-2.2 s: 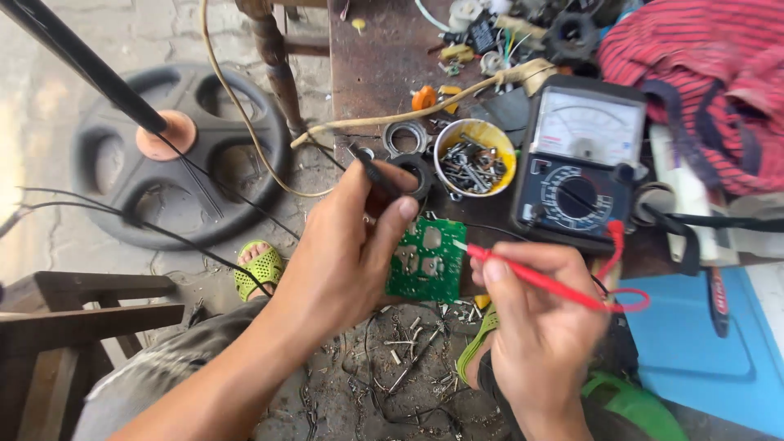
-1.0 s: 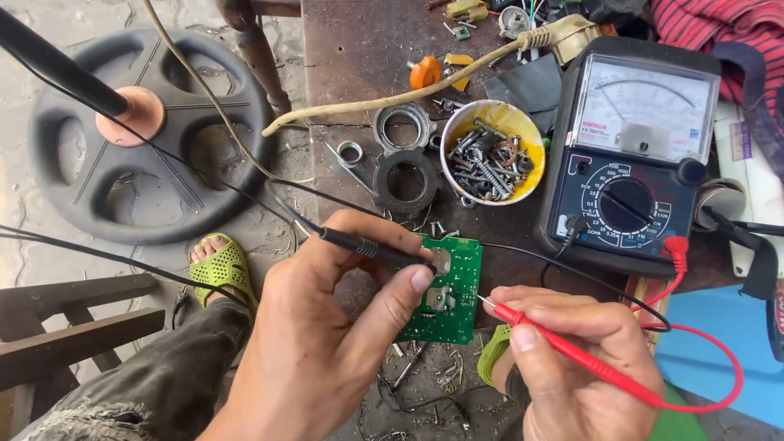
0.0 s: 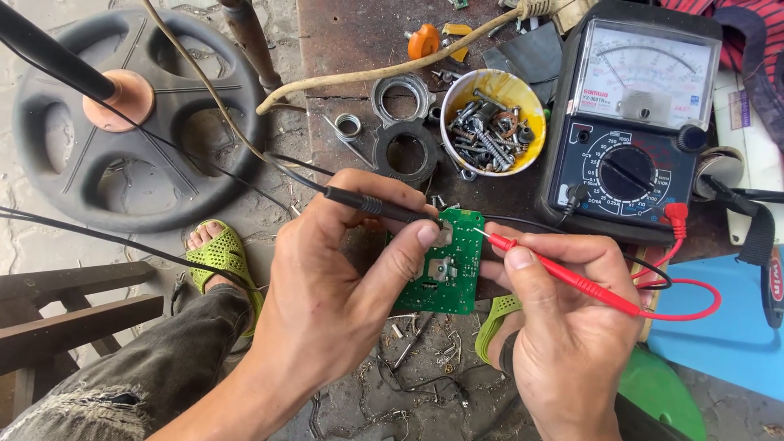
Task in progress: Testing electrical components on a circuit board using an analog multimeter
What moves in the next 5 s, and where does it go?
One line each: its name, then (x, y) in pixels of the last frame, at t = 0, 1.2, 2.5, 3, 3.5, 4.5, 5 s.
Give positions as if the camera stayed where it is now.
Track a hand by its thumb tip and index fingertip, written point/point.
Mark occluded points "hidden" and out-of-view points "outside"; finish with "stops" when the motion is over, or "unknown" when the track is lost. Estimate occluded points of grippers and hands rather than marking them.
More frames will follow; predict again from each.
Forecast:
black multimeter probe: (382, 208) (344, 210) (325, 207) (329, 209) (333, 212) (330, 240) (369, 291)
red multimeter probe: (564, 274) (546, 270) (524, 268) (525, 267) (522, 268) (548, 285) (572, 313)
left hand: (431, 228)/(422, 214) (395, 222)/(389, 211) (374, 220)/(367, 213) (380, 223)/(373, 217) (384, 226)/(378, 221) (383, 255)/(380, 244) (420, 304)/(417, 280)
right hand: (517, 250)/(526, 248) (495, 255)/(508, 248) (477, 256)/(487, 247) (479, 253)/(489, 243) (474, 258)/(486, 246) (506, 269)/(515, 262) (521, 300)/(530, 290)

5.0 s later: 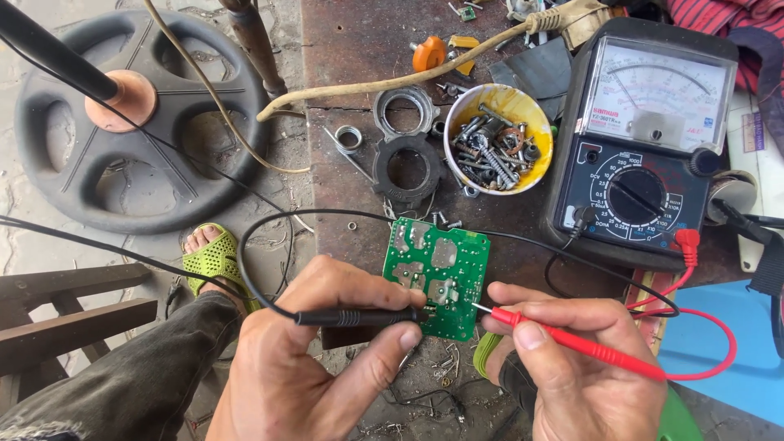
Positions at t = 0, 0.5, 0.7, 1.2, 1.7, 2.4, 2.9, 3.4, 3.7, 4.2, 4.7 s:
black multimeter probe: (361, 317) (347, 296) (350, 292) (374, 254) (378, 233) (373, 239) (352, 252) (312, 238) (319, 236) (318, 228) (320, 211)
red multimeter probe: (576, 343) (575, 332) (580, 327) (579, 302) (579, 295) (568, 297) (573, 317) (565, 320) (555, 313) (555, 312) (549, 296)
left hand: (415, 332)/(413, 307) (403, 311)/(397, 289) (408, 306)/(401, 284) (429, 276)/(421, 257) (429, 258)/(416, 243) (424, 268)/(413, 255) (398, 284)/(391, 267) (358, 263)/(349, 254) (365, 258)/(359, 250) (365, 251)/(356, 245) (374, 229)/(366, 223)
right hand: (522, 326)/(532, 316) (523, 316)/(533, 303) (527, 305)/(538, 297) (525, 286)/(535, 277) (527, 275)/(534, 271) (513, 281)/(523, 274) (517, 300)/(524, 294) (504, 301)/(518, 290) (496, 297)/(511, 283) (496, 294)/(510, 281) (492, 280)/(507, 269)

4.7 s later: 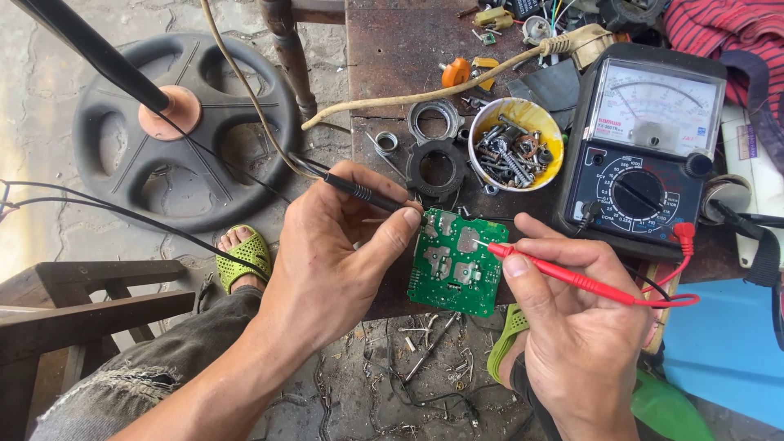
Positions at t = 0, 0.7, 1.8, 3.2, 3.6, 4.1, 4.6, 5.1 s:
green circuit board: (457, 262) (458, 264) (431, 270) (423, 263) stops
black multimeter probe: (371, 196) (390, 204) (394, 190) (334, 235) (346, 244) (363, 252) (373, 257) (375, 257)
red multimeter probe: (561, 273) (570, 264) (545, 284) (531, 292) (522, 293) (510, 286) stops
left hand: (415, 211)/(407, 208) (434, 221)/(427, 215) (441, 211)/(431, 198) (378, 248)/(373, 242) (386, 255)/(382, 251) (404, 265)/(395, 253) (409, 270)/(401, 258) (412, 271)/(406, 259)
right hand: (512, 260)/(524, 251) (523, 249)/(533, 243) (506, 274)/(509, 273) (484, 282)/(494, 276) (475, 280)/(487, 274) (469, 278)/(480, 266) stops

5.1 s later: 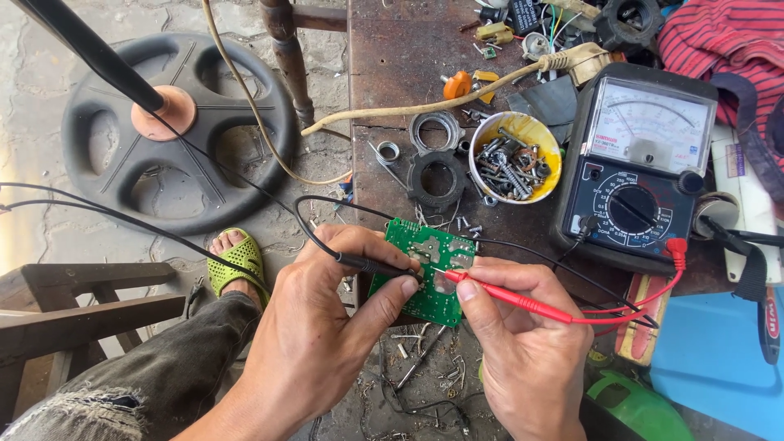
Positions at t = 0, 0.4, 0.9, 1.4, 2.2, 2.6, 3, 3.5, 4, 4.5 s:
black multimeter probe: (377, 267) (375, 267) (375, 266) (366, 259) (387, 257) (353, 239) (358, 245) (367, 238) (343, 195) (401, 241)
red multimeter probe: (508, 296) (504, 297) (503, 296) (535, 297) (553, 299) (548, 300) (547, 295) (546, 279) (545, 266) (531, 261)
left hand: (414, 282)/(408, 269) (413, 283)/(410, 269) (414, 281)/(411, 269) (409, 277)/(408, 261) (427, 272)/(423, 255) (396, 250)/(393, 239) (398, 257)/(394, 248) (409, 252)/(405, 239) (395, 211)/(379, 191) (434, 257)/(430, 239)
right hand: (465, 287)/(475, 277) (462, 287)/(470, 277) (461, 286)/(469, 276) (495, 283)/(499, 278) (511, 283)/(516, 280) (505, 287)/(513, 284) (503, 282)/(509, 277) (503, 267)/(508, 259) (503, 254)/(506, 246) (488, 251)/(497, 242)

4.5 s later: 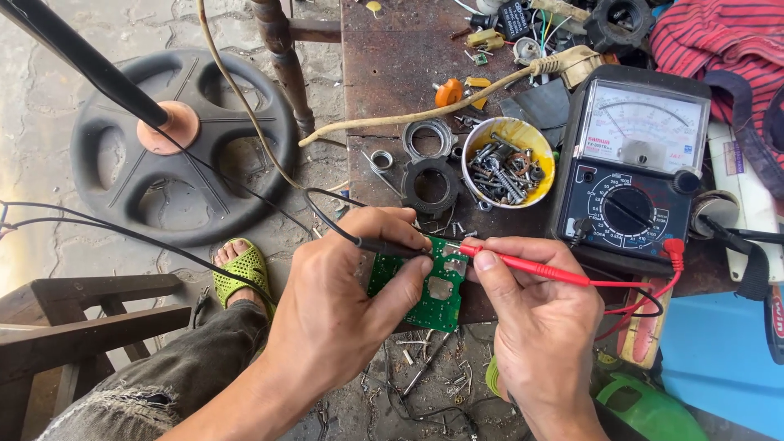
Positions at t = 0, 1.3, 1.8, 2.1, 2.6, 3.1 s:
black multimeter probe: (392, 249) (403, 259) (397, 263) (398, 300) (384, 319) (383, 323)
red multimeter probe: (524, 265) (515, 270) (545, 275) (553, 302) (540, 319) (539, 320)
left hand: (425, 263)/(421, 245) (428, 267)/(429, 249) (431, 273)/(428, 254) (430, 308)/(425, 290) (420, 322)/(418, 302) (423, 331)/(418, 312)
right hand: (482, 255)/(491, 246) (476, 259)/(480, 252) (500, 261)/(507, 253) (510, 289)/(515, 284) (494, 307)/(500, 303) (491, 308)/(498, 304)

